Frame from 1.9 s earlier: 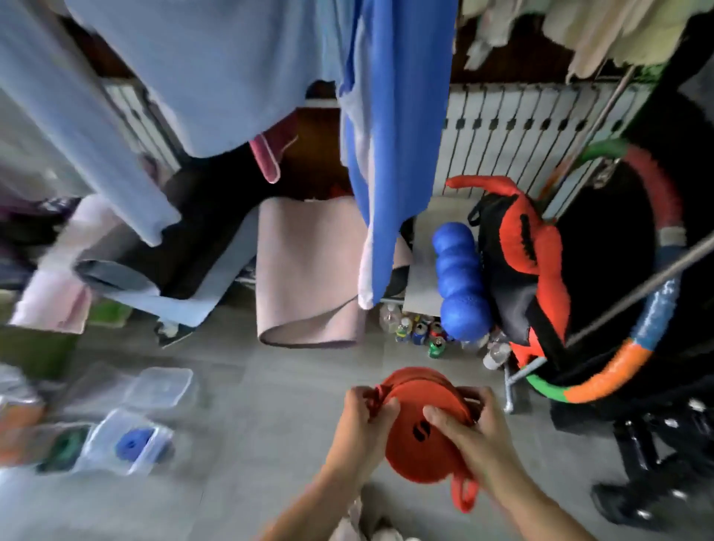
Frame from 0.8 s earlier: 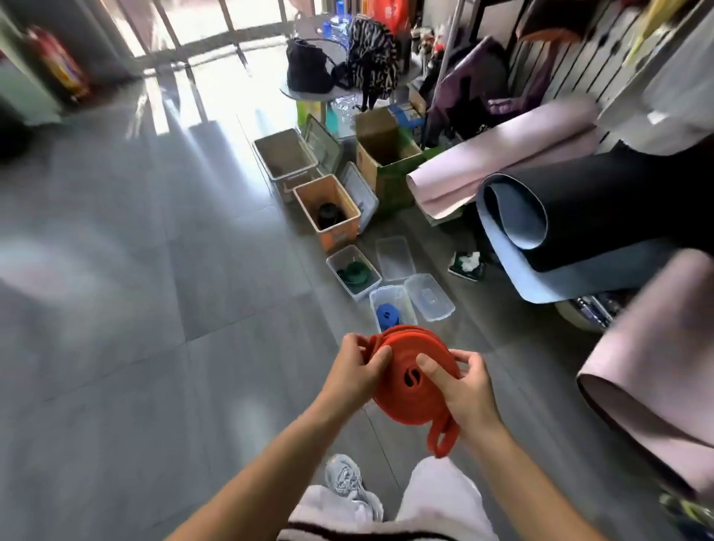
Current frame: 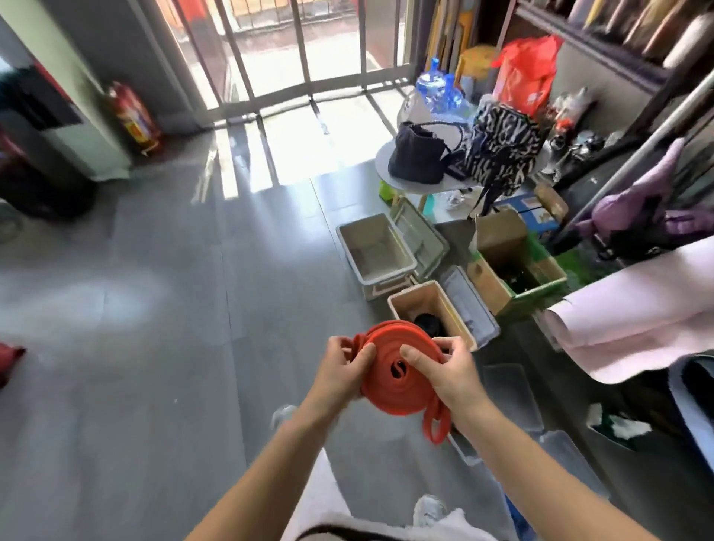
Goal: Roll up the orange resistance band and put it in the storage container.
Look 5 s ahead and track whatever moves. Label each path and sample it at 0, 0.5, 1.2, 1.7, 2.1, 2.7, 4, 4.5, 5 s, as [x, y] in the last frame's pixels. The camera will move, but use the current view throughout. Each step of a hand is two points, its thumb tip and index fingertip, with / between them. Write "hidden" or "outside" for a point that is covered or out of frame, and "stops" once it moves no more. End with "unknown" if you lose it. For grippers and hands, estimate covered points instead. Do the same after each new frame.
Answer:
orange resistance band: [398, 369] [318, 225] [367, 234] [373, 257] [376, 262] [374, 255] hidden hidden hidden
gray-green bin lid: [421, 235] [421, 235] [421, 235] [421, 235] [421, 235] [418, 234] [375, 249] [374, 254] [389, 247]
left hand: [373, 342]/[361, 344] [316, 213]/[310, 216] [368, 232]/[365, 229] [375, 253]/[375, 256] [377, 260]/[380, 260] [412, 208]/[419, 201] [345, 238]/[350, 231] [353, 226]/[355, 224] [371, 217]/[368, 226]
right hand: [401, 350]/[429, 337] [325, 223]/[350, 235] [369, 234]/[382, 245] [373, 259]/[386, 270] [376, 266]/[388, 274] [431, 239]/[447, 239] [375, 280]/[397, 279] [379, 280]/[396, 285] [398, 269]/[405, 275]

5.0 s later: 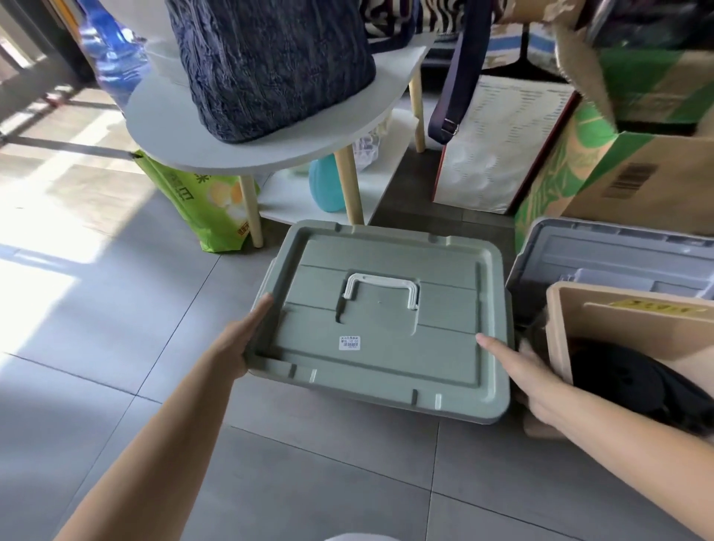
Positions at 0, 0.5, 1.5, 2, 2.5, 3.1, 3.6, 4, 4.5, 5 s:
gray-green bin lid: [383, 315] [372, 312] [352, 293] [352, 293] [352, 293] [352, 293] [352, 293] [352, 293] [352, 293] hidden
blue-gray bin lid: [614, 262] [614, 262] [623, 261] [640, 258] [680, 335] [645, 378] [644, 357] [640, 347] [614, 344] [614, 344]
left hand: [279, 295]/[284, 321] [272, 302]/[251, 320] [561, 255]/[537, 234] [581, 200]/[570, 205] [576, 319]/[561, 317] [571, 358]/[521, 356] [553, 331]/[536, 345] [565, 320]/[532, 294] outside outside
right hand: [473, 338]/[484, 333] [469, 338]/[495, 342] [691, 277]/[708, 259] outside outside outside outside outside outside outside

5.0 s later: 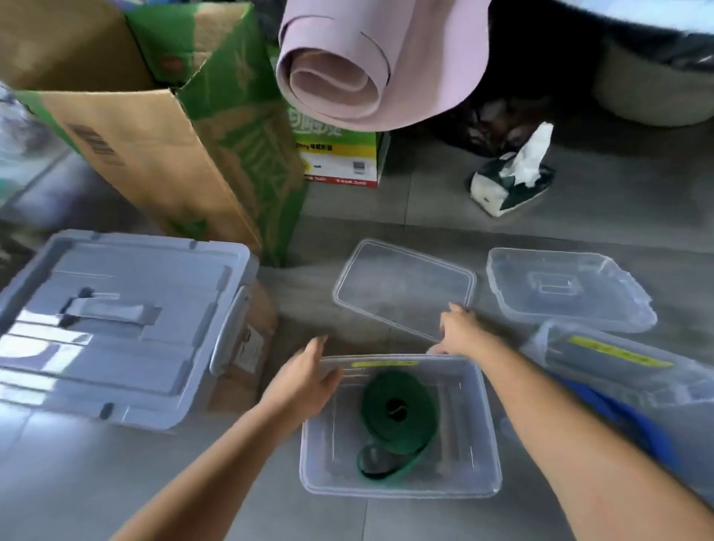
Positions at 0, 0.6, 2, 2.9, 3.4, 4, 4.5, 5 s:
flat clear lid: [404, 289] [428, 274] [388, 392] [386, 380] stops
clear lid with handle: [567, 288] [567, 288] [567, 288] [567, 288] [567, 288] [567, 288] [546, 286] [599, 254]
left hand: [339, 364]/[322, 329] [333, 306]/[283, 263] [312, 362]/[308, 349] [333, 349]/[317, 313] [385, 386]/[377, 343] [469, 355]/[464, 308] [499, 311]/[503, 313] [598, 223]/[561, 224]
right hand: [428, 354]/[444, 330] [511, 252]/[502, 253] [456, 375]/[475, 356] [436, 365]/[463, 328] [415, 380]/[440, 354] [529, 367]/[545, 330] [601, 406]/[610, 393] [664, 381]/outside

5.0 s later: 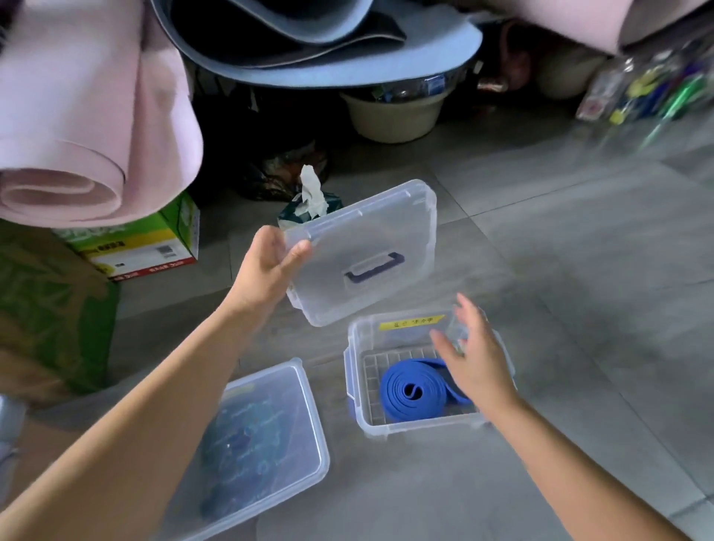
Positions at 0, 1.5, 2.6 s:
clear lid with handle: [363, 253] [424, 359] [423, 354]
left hand: [312, 238]/[291, 248] [362, 359]/[351, 390] [402, 371]/[399, 335]
right hand: [432, 330]/[457, 293] [489, 355]/[504, 370] [479, 366]/[455, 336]

